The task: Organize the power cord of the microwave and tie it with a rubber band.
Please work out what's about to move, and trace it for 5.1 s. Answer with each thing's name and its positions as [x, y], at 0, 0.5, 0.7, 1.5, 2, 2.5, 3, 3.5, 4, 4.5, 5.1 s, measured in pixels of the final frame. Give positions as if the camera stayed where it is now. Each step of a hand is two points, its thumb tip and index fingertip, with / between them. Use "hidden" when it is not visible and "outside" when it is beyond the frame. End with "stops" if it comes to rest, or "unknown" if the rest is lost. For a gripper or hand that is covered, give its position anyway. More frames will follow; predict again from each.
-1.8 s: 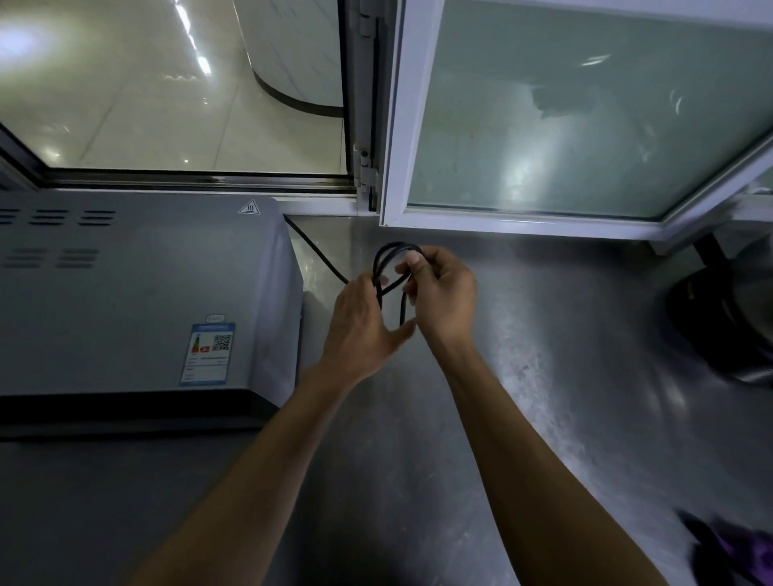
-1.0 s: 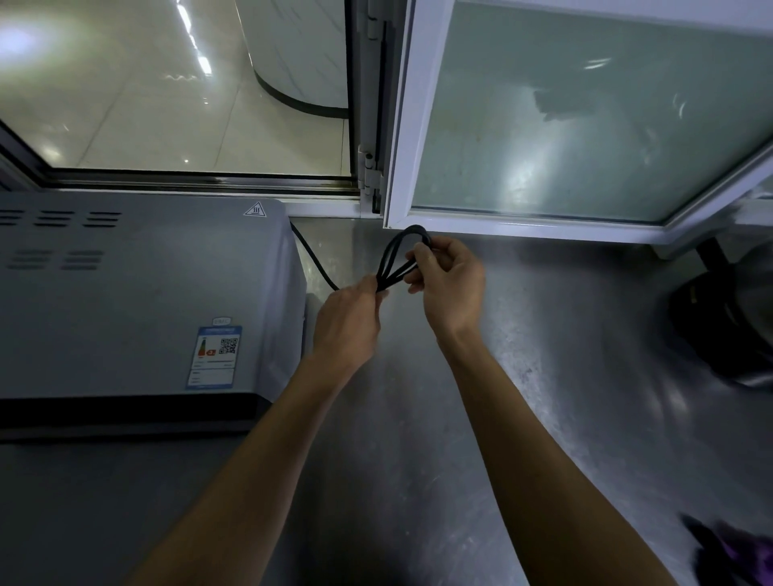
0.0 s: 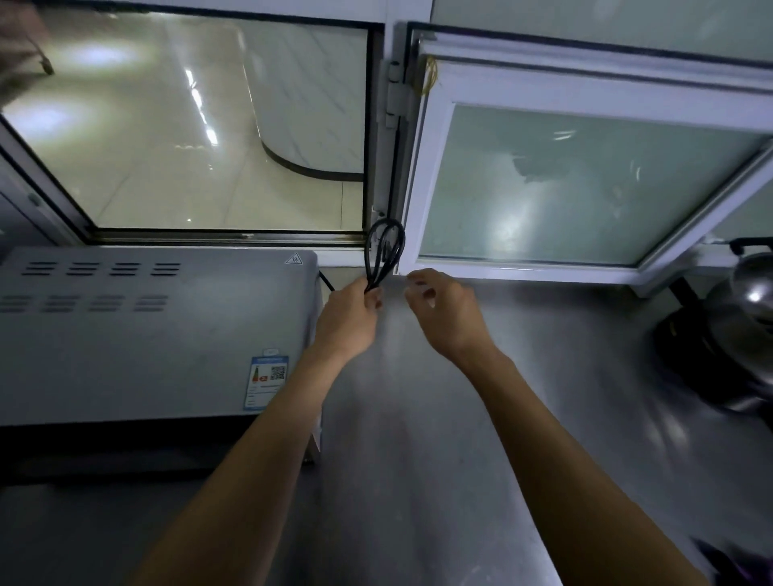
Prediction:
black power cord: [374, 277] [373, 244] [377, 219] [369, 196] [369, 205] [369, 213] [400, 291] [399, 309] [393, 318] stops
yellow rubber band: [430, 75] [430, 75] [430, 75] [423, 77] [424, 76] [427, 135] [464, 291] [451, 311] [451, 318] [457, 328] [446, 339]
left hand: [373, 287]/[378, 300] [374, 256]/[378, 268] [381, 229]/[387, 239] [372, 203]/[382, 217] [375, 210]/[383, 226] [374, 222]/[380, 235] [402, 300]/[395, 305] [405, 315]/[395, 319] [399, 326]/[389, 330] stops
right hand: [411, 288]/[411, 277] [421, 190]/[425, 176] [436, 113]/[443, 96] [435, 63]/[430, 71] [440, 64]/[428, 77] [450, 119]/[445, 125] [476, 283]/[471, 286] [465, 312]/[462, 311] [471, 317]/[474, 320] [470, 321]/[479, 320] [458, 336]/[459, 332]

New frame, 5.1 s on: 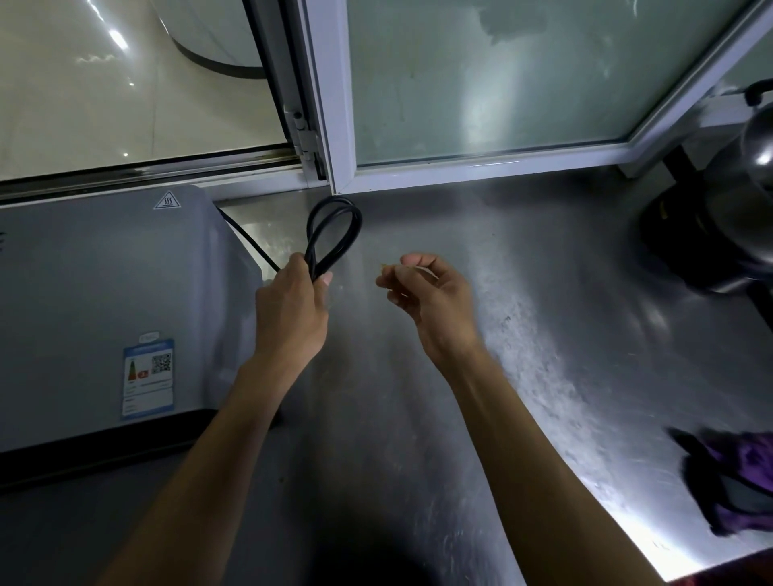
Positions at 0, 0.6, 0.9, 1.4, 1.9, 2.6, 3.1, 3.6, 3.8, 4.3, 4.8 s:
black power cord: [316, 265] [316, 266] [316, 267] [315, 267] [316, 267] [337, 263] [347, 245] [336, 246] [326, 240] [316, 239] [326, 244]
yellow rubber band: [389, 275] [400, 301] [395, 288] [402, 270] [404, 274] [379, 219] [368, 232] [339, 251] stops
left hand: [324, 270]/[313, 276] [323, 272]/[313, 278] [325, 271]/[314, 275] [324, 271]/[314, 275] [324, 271]/[314, 275] [324, 277]/[324, 278] [332, 255]/[332, 260] [321, 254]/[325, 257] [322, 247]/[317, 256] [315, 244]/[308, 256] [314, 274]/[317, 258]
right hand: [401, 271]/[403, 265] [405, 277]/[407, 283] [411, 273]/[409, 271] [408, 280]/[409, 260] [407, 266]/[406, 273] [364, 234]/[385, 201] [361, 223]/[374, 221] [355, 240]/[351, 248] [350, 263]/[357, 270] [366, 291]/[366, 310] [355, 284]/[325, 273]

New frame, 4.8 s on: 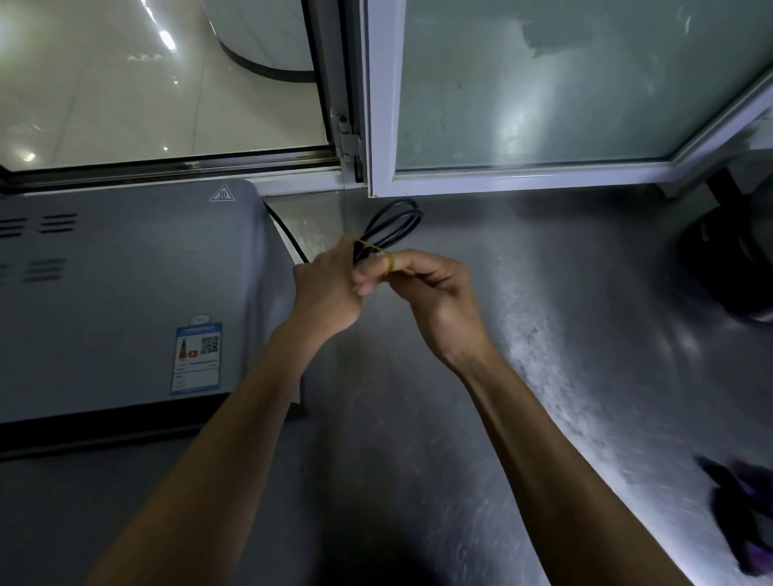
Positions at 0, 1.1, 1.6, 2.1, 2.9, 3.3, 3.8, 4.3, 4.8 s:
black power cord: [366, 244] [376, 252] [386, 260] [407, 287] [397, 294] [395, 295] [378, 261] [375, 256] [392, 289]
yellow rubber band: [380, 254] [392, 253] [407, 258] [423, 286] [408, 296] [401, 295] [378, 261] [369, 259] [384, 287]
left hand: [351, 272]/[357, 257] [372, 258]/[368, 265] [376, 271]/[375, 272] [372, 293]/[386, 289] [381, 295]/[385, 292] [380, 296]/[381, 294] [374, 265]/[364, 271] [373, 263]/[368, 269] [374, 292]/[384, 286]
right hand: [395, 284]/[368, 271] [448, 238]/[426, 244] [443, 233]/[418, 245] [427, 266]/[431, 276] [406, 286]/[408, 298] [407, 276]/[407, 291] [410, 278]/[398, 264] [396, 281]/[375, 266] [456, 265]/[449, 260]

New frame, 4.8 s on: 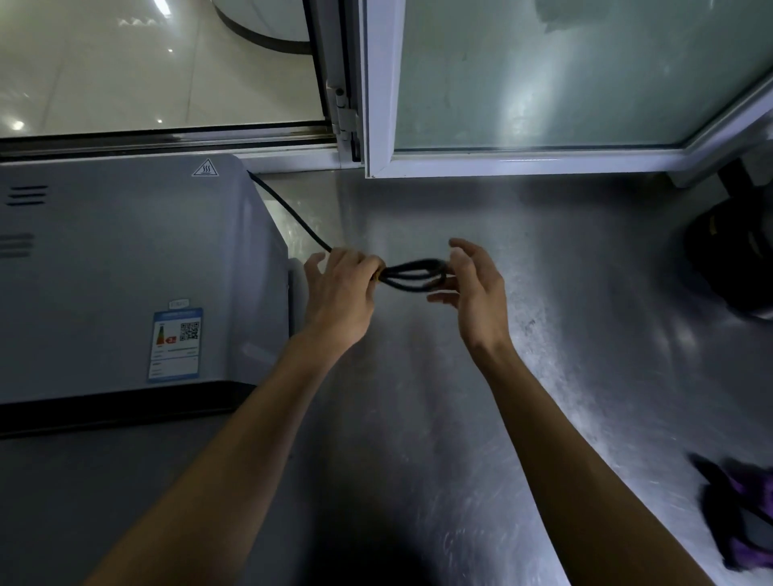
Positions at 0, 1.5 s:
black power cord: [386, 275] [335, 250]
yellow rubber band: [378, 273] [338, 250]
left hand: [368, 279]/[378, 272] [342, 275]/[336, 259]
right hand: [454, 253]/[447, 248] [365, 270]/[360, 263]

